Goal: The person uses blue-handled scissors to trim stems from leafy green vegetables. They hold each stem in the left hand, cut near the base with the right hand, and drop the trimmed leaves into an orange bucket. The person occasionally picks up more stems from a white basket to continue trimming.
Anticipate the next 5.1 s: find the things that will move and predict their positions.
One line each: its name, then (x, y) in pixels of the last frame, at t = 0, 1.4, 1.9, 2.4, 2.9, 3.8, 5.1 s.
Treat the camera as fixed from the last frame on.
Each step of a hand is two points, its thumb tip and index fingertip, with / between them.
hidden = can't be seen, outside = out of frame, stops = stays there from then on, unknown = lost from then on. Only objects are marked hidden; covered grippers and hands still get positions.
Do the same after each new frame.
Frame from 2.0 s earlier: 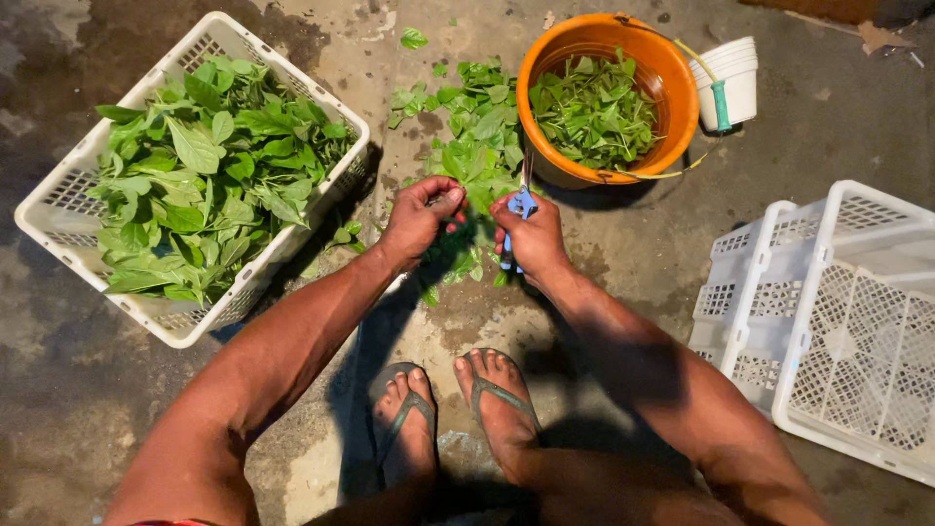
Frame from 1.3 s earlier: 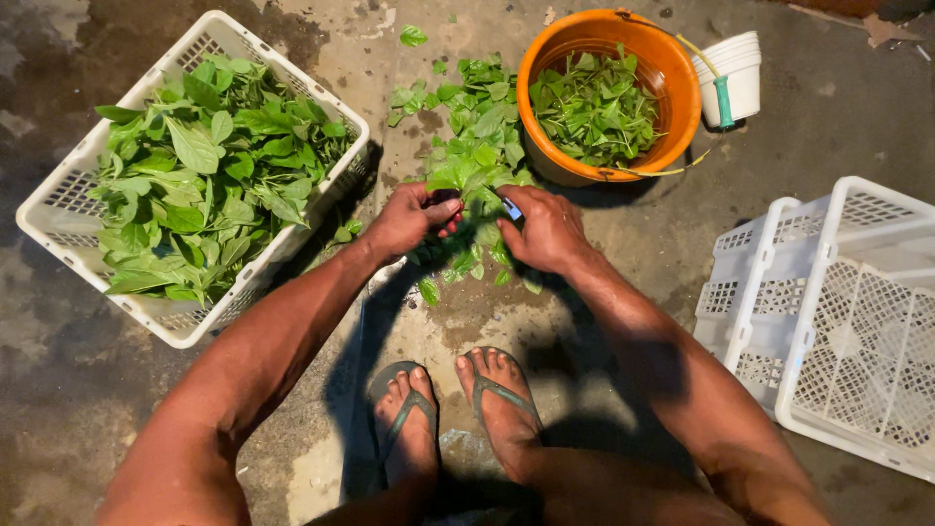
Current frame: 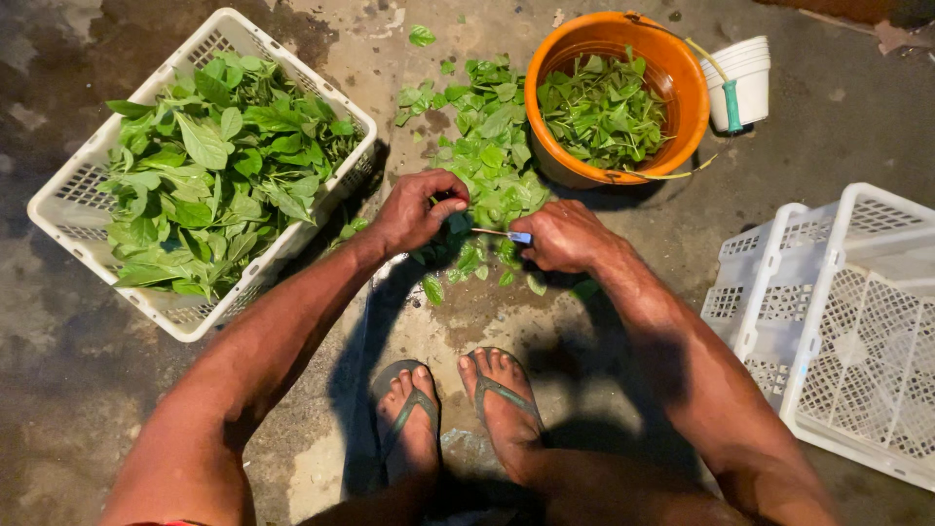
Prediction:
blue-handled scissors: (519, 237) (552, 193) (533, 212) (495, 244) (505, 218) (502, 221) (518, 217)
leafy green sprig: hidden (414, 233) (419, 221) (451, 163) (471, 175) (473, 193) (482, 198)
left hand: (461, 208)/(462, 200) (395, 252)/(390, 250) (402, 242)/(399, 239) (433, 194)/(431, 190) (448, 202)/(447, 196) (451, 218)/(450, 207) (450, 222)/(451, 215)
right hand: (529, 258)/(526, 244) (531, 185)/(515, 196) (509, 213)/(502, 217) (480, 264)/(499, 257) (486, 232)/(501, 223) (492, 249)/(505, 235) (520, 240)/(523, 222)

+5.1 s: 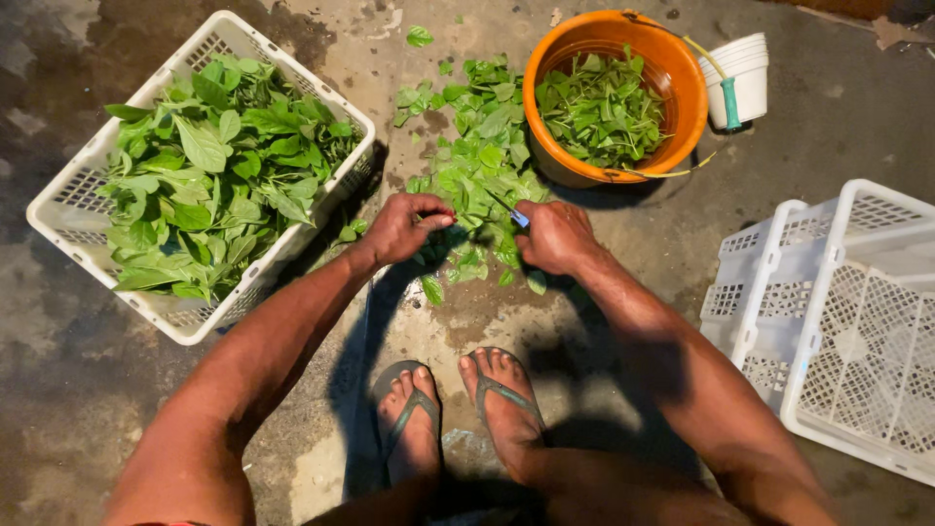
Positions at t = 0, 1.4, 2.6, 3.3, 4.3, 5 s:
blue-handled scissors: (519, 218) (630, 154) (493, 229) (492, 215) (522, 196) (600, 170)
leafy green sprig: (482, 199) (604, 103) hidden hidden hidden hidden
leafy green sprig: hidden (425, 220) (469, 177) (466, 182) (479, 214) hidden
left hand: (450, 223)/(451, 215) (406, 224)/(403, 222) (431, 200)/(431, 194) (432, 195)/(431, 186) (451, 237)/(456, 231) (391, 250)/(376, 245)
right hand: (520, 241)/(523, 222) (611, 133)/(600, 142) (474, 250)/(484, 229) (473, 240)/(482, 227) (496, 214)/(496, 211) (570, 160)/(574, 150)

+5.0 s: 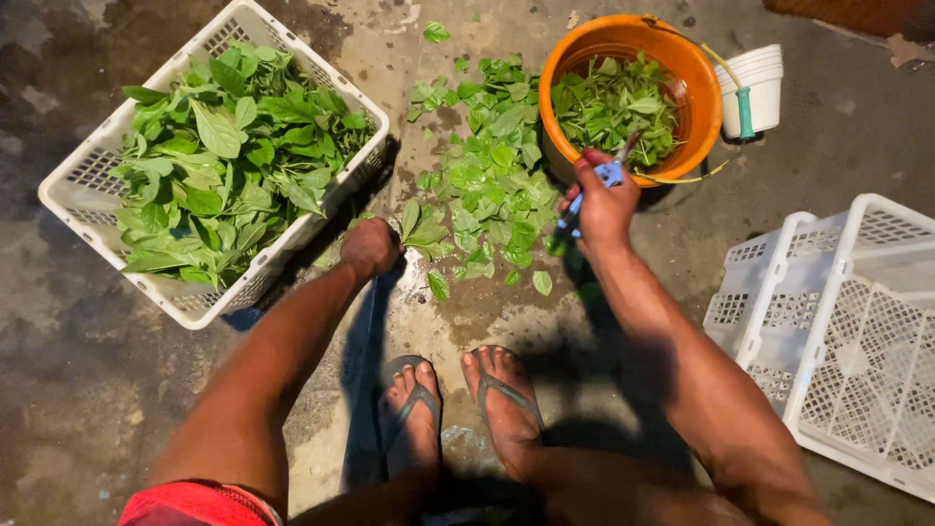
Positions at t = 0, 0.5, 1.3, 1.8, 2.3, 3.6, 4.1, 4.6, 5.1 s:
blue-handled scissors: (609, 172) (521, 223) (519, 194) (512, 198) (525, 201) (524, 210) (528, 192) (671, 143) (586, 180)
leafy green sprig: (419, 228) (437, 178) (490, 163) (470, 149) (472, 153) (486, 187) (487, 191) (634, 106) hidden
left hand: (398, 245)/(383, 241) (418, 204)/(422, 199) (471, 183)/(473, 175) (452, 184)/(458, 166) (451, 195)/(462, 173) (459, 202)/(455, 209) (472, 203)/(464, 206) (401, 235)/(392, 234) (400, 248)/(393, 245)
right hand: (580, 161)/(585, 152) (501, 230)/(504, 220) (523, 176)/(504, 189) (501, 220)/(506, 198) (511, 220)/(520, 209) (533, 235)/(532, 207) (503, 203)/(513, 193) (644, 125)/(658, 114) (553, 179)/(557, 167)

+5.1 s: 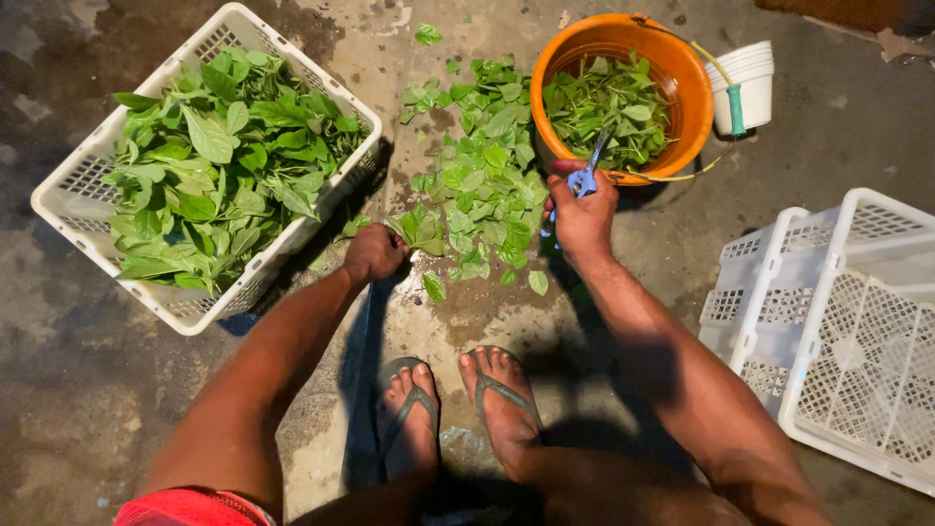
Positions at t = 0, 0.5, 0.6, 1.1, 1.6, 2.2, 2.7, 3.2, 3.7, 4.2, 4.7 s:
blue-handled scissors: (583, 180) (543, 209) (532, 215) (501, 223) (504, 221) (523, 213) (529, 204) (537, 206) (524, 205) (531, 197) (554, 190)
leafy green sprig: (422, 231) (444, 207) (446, 198) (474, 160) (474, 154) (467, 178) (476, 166) (490, 168) (501, 178) (499, 200) (518, 198)
left hand: (399, 249)/(392, 246) (418, 217)/(417, 214) (418, 209)/(420, 203) (453, 179)/(451, 175) (453, 169)/(449, 163) (460, 177)/(462, 169) (470, 187)/(469, 180) (471, 194)/(474, 189) (475, 202)/(480, 197) (477, 219)/(480, 210) (459, 219)/(461, 212)
right hand: (551, 179)/(554, 167) (516, 215)/(518, 206) (508, 223)/(511, 212) (479, 244)/(486, 227) (481, 243)/(493, 225) (507, 236)/(512, 216) (515, 227)/(521, 213) (543, 225)/(544, 211) (539, 224)/(526, 205) (501, 219)/(501, 202) (533, 209)/(525, 188)

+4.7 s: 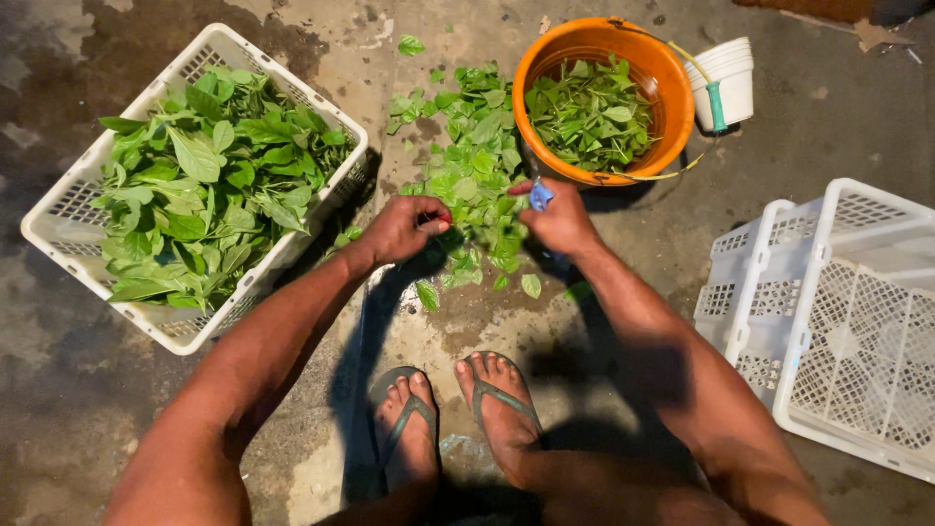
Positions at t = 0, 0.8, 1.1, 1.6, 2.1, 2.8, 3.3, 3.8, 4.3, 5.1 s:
blue-handled scissors: (539, 194) (613, 171) (548, 205) (509, 227) (522, 209) (505, 239) (510, 221) (523, 209) stops
leafy green sprig: hidden (414, 240) (415, 240) (439, 198) (475, 191) (470, 165) (488, 180) (480, 170) (481, 181) (485, 200)
left hand: (447, 228)/(449, 221) (409, 262)/(393, 262) (395, 272)/(392, 276) (426, 226)/(424, 220) (471, 229)/(473, 226) (453, 198)/(451, 192) (463, 210)/(461, 198) (459, 201)/(455, 194) (456, 205)/(456, 198) (462, 226)/(464, 218)
right hand: (519, 215)/(510, 194) (609, 150)/(586, 155) (522, 200)/(514, 200) (481, 238)/(479, 231) (486, 214)/(486, 208) (496, 259)/(502, 250) (503, 241)/(511, 238) (515, 223)/(523, 199) (513, 242)/(523, 219) (528, 233)/(521, 217)

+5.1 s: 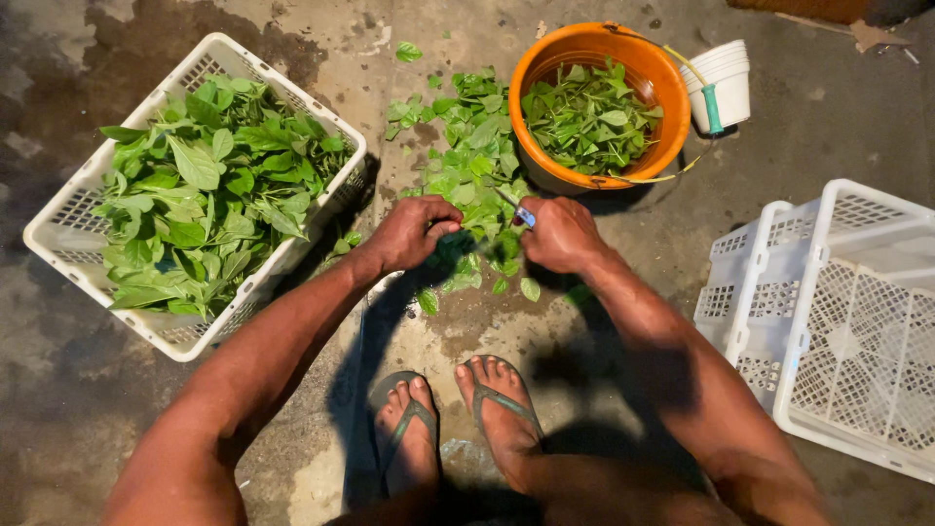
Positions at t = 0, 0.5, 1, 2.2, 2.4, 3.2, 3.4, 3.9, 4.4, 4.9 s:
blue-handled scissors: (523, 215) (599, 160) (528, 224) (493, 232) (507, 226) (503, 230) (565, 175) (557, 190) (445, 209) (412, 231)
leafy green sprig: (481, 203) (554, 148) hidden hidden hidden hidden hidden hidden hidden hidden
leafy green sprig: hidden hidden (417, 213) (463, 200) (462, 191) (473, 230) (515, 197) hidden hidden hidden
left hand: (458, 229)/(460, 221) (432, 198)/(431, 192) (426, 242)/(412, 241) (446, 214)/(445, 202) (443, 213)/(442, 201) (464, 260)/(464, 246) (453, 258)/(449, 234) (248, 186)/(239, 181) (151, 163)/(111, 162) (222, 167)/(164, 170)
right hand: (524, 235)/(516, 219) (577, 147)/(567, 154) (501, 225)/(498, 222) (471, 254)/(482, 247) (490, 251)/(500, 237) (483, 243)/(488, 238) (536, 185)/(537, 183) (526, 194)/(531, 179) (429, 227)/(432, 215) (397, 254)/(398, 237)

